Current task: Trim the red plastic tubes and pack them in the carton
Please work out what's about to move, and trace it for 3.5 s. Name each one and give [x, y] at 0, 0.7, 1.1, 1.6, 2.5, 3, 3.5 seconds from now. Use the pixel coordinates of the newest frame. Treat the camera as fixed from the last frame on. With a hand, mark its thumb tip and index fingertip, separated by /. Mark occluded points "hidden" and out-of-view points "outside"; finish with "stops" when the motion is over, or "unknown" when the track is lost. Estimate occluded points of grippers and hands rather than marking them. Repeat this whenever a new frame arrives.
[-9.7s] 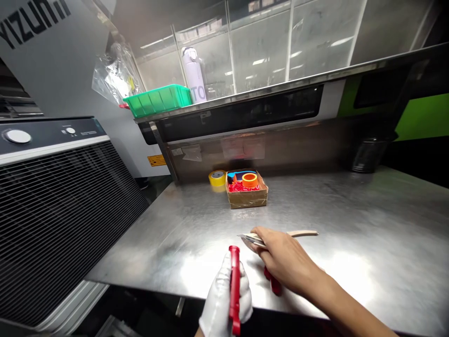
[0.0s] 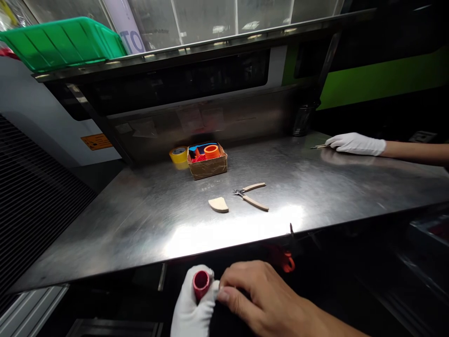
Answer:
red plastic tube: hidden [210, 314] [211, 317] [214, 315] [222, 314] [220, 315] hidden
slim trimming knife and deburring tool: [217, 288] [237, 258] [255, 274] [255, 276] [230, 277] [234, 266] [232, 274]
right hand: [223, 295]/[229, 305] [226, 266]/[236, 273] [236, 284]/[242, 294] [243, 285]/[240, 293] [226, 300]/[234, 296] [229, 288]/[230, 290] [226, 297]/[231, 297]

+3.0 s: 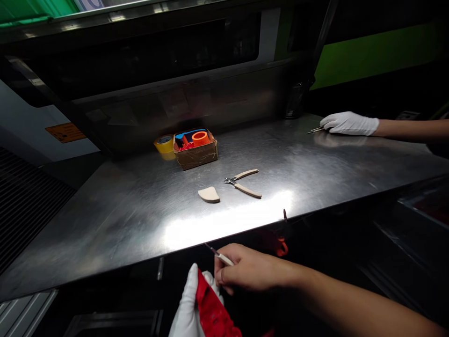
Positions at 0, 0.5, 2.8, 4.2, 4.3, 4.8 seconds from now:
red plastic tube: [213, 310] hidden [181, 314] [186, 302] [187, 301] [181, 308]
slim trimming knife and deburring tool: [225, 259] [224, 268] [197, 280] [232, 191] stops
beige fan-shaped scraper: [209, 194] [209, 194] [182, 274] [218, 198] stops
right hand: [220, 283]/[221, 285] [217, 294]/[223, 292] [198, 314]/[183, 310] [279, 277]/[280, 276] [281, 272]/[287, 275] [266, 257]/[266, 248]

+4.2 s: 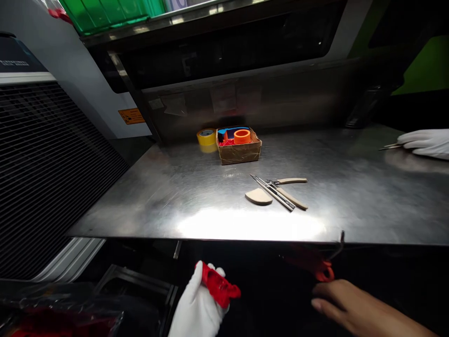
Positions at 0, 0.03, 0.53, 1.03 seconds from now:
red plastic tube: [218, 286] [220, 285] [215, 289] [180, 278]
orange air blow gun: [323, 271] [323, 271] [325, 269] [255, 318]
left hand: [207, 264]/[213, 265] [207, 264]/[213, 265] [203, 271]/[208, 267] [182, 283]/[183, 277]
right hand: [318, 299]/[316, 298] [319, 294]/[323, 299] [301, 272]/[299, 263] [263, 326]/[269, 329]

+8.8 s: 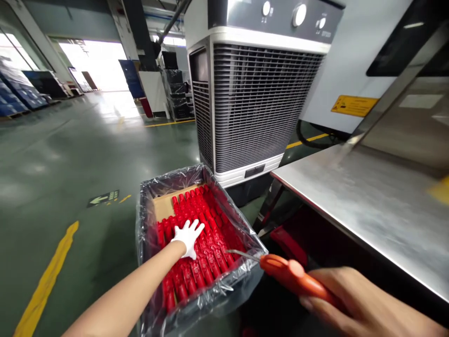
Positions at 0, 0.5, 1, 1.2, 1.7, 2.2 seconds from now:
orange air blow gun: hidden hidden hidden [275, 232] [262, 214] [259, 233]
left hand: [198, 246]/[203, 227] [197, 255]/[204, 232] [198, 245]/[203, 226] [200, 223]/[200, 210] [209, 218]/[206, 206] [198, 205]/[193, 196]

